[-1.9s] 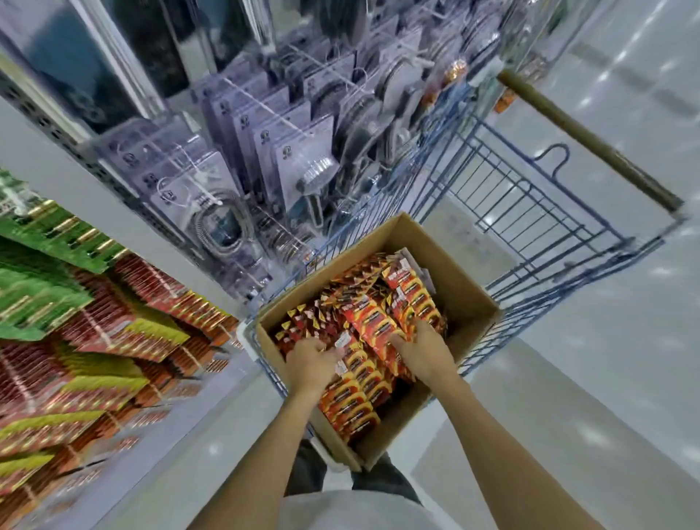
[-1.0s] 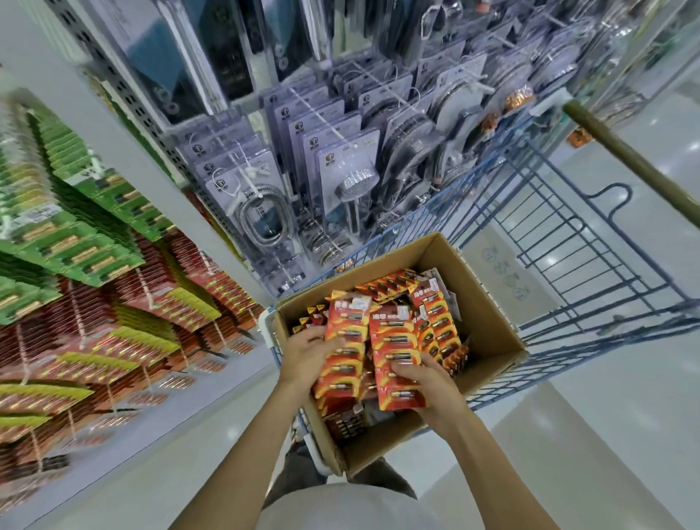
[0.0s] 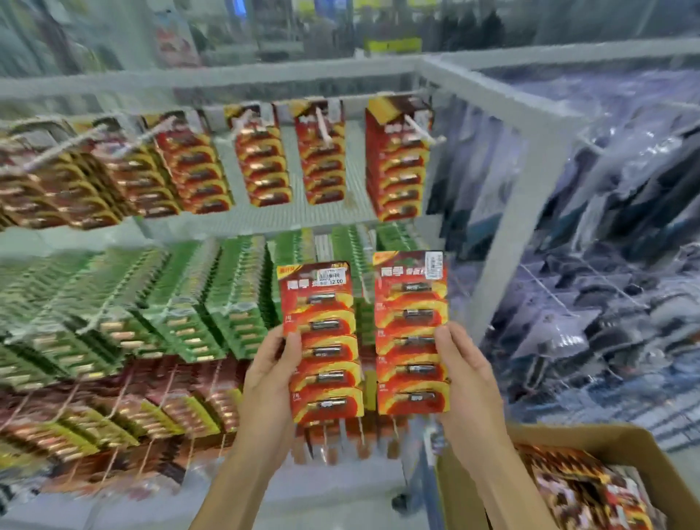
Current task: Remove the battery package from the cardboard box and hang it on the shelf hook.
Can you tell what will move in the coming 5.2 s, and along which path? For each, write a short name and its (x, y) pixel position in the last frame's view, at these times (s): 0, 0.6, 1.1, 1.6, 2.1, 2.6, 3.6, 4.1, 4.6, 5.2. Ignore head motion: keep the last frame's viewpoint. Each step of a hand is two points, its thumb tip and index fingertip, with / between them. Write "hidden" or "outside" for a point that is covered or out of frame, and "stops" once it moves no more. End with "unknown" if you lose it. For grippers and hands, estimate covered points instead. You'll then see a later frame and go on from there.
red battery pack: (322, 342) (229, 244) (232, 221) (237, 224) (251, 201) (256, 165) (259, 159) stops
red battery pack: (411, 332) (340, 242) (344, 216) (347, 218) (337, 216) (324, 166) (319, 154) stops
left hand: (295, 331)/(306, 320) (190, 226)/(218, 222) (199, 201)/(218, 195) (203, 204)/(222, 197) (225, 185)/(241, 182) (237, 155)/(249, 154) (284, 276)/(295, 266) (502, 478)/(506, 467) outside outside/(561, 523)
right hand: (434, 329)/(420, 324) (364, 232)/(350, 228) (366, 201)/(350, 200) (364, 204)/(349, 203) (355, 198)/(340, 199) (341, 154)/(329, 161) (416, 309)/(414, 305) outside outside outside

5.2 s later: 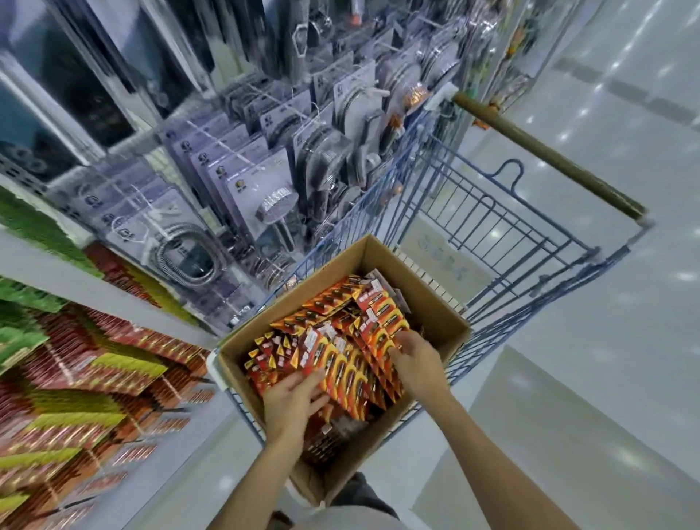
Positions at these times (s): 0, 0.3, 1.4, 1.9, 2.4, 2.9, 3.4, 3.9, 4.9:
red battery pack: (337, 374) (277, 393) outside hidden hidden hidden hidden hidden hidden
red battery pack: (385, 322) (382, 317) outside outside outside outside outside hidden outside
left hand: (322, 376)/(317, 371) (265, 396)/(266, 390) outside unknown
right hand: (391, 345)/(395, 332) (367, 347)/(383, 326) outside unknown

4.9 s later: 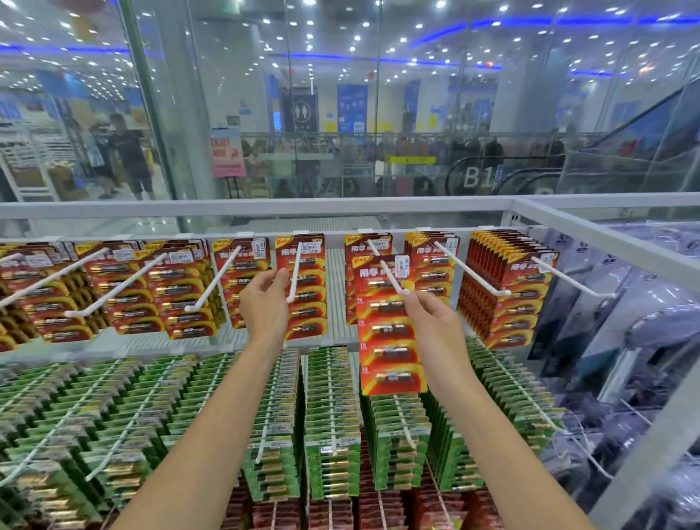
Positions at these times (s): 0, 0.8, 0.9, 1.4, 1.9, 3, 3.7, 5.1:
red battery pack: (388, 326) (369, 279) stops
red battery pack: hidden hidden hidden hidden hidden outside outside (300, 458)
red battery pack: hidden hidden hidden hidden hidden outside outside (454, 443)
left hand: (281, 275)/(286, 270) (282, 332)/(294, 332) (295, 355)/(308, 352) (489, 523)/(498, 525) outside outside outside (263, 405)/(296, 401)
right hand: (410, 292)/(391, 299) (419, 309)/(410, 309) (443, 337)/(432, 335) outside outside outside outside (464, 418)/(448, 385)

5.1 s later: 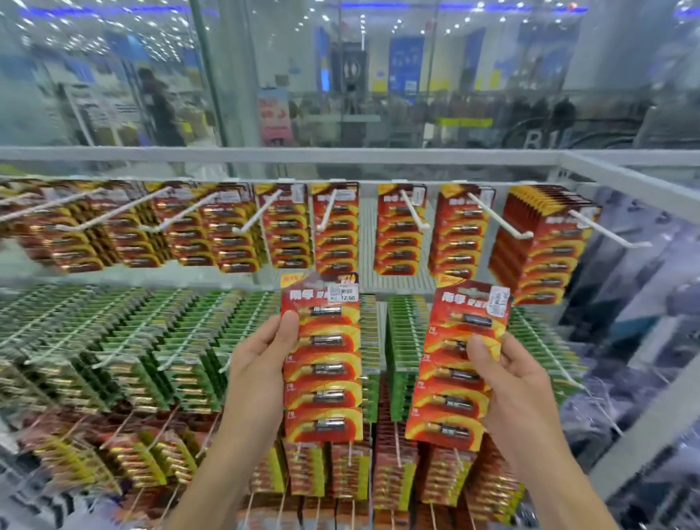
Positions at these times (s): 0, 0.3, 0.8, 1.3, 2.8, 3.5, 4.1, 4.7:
red battery pack: (322, 357) (316, 309) (321, 297) (333, 246) (336, 222) stops
red battery pack: (457, 363) (450, 363) (450, 368) (437, 307) (399, 234) stops
left hand: (293, 312)/(320, 312) (289, 263)/(319, 270) (302, 246)/(329, 253) (317, 214)/(333, 219) (313, 250)/(317, 250) (525, 511)/(541, 518) outside outside
right hand: (469, 342)/(460, 319) (462, 337)/(453, 318) (457, 339)/(453, 318) (436, 267)/(439, 255) (422, 257)/(432, 258) outside outside outside

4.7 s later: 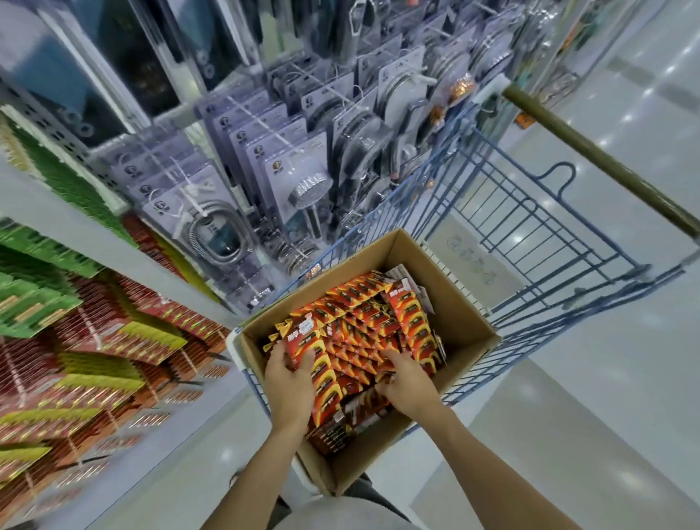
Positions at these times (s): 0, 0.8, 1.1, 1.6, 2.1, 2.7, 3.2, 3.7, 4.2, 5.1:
red battery pack: (314, 366) (271, 421) (258, 426) (127, 427) outside hidden hidden hidden hidden hidden
red battery pack: (370, 402) (369, 406) (358, 409) (265, 403) outside outside outside hidden hidden outside
left hand: (311, 346)/(302, 341) (252, 400)/(251, 391) (231, 411)/(235, 398) (72, 430)/(94, 399) outside unknown
right hand: (377, 382)/(382, 350) (384, 398)/(382, 393) (378, 395)/(377, 396) (284, 373)/(274, 382) outside outside outside unknown

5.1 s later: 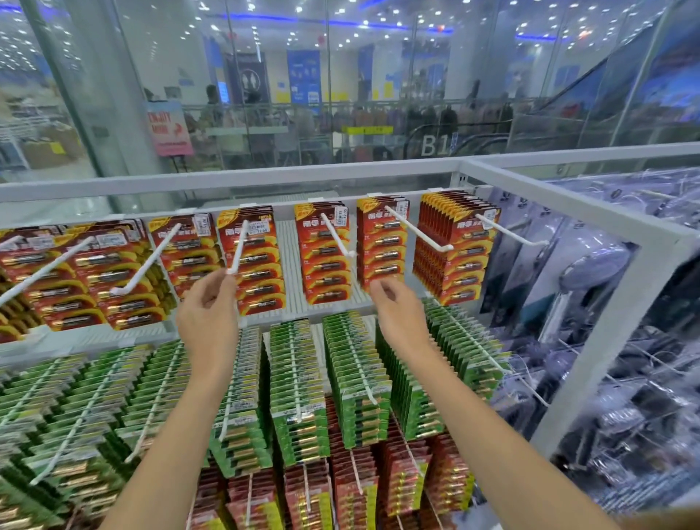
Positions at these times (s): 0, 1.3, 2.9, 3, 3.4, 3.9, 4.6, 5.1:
red battery pack: hidden hidden outside outside outside (421, 463) (359, 340) (349, 307)
red battery pack: hidden outside hidden outside outside (493, 446) (443, 400) (464, 381)
left hand: (234, 281)/(234, 274) outside outside outside outside (398, 465)/(398, 449) (329, 329)/(346, 322) (326, 294)/(344, 294)
right hand: (377, 285)/(369, 291) outside unknown

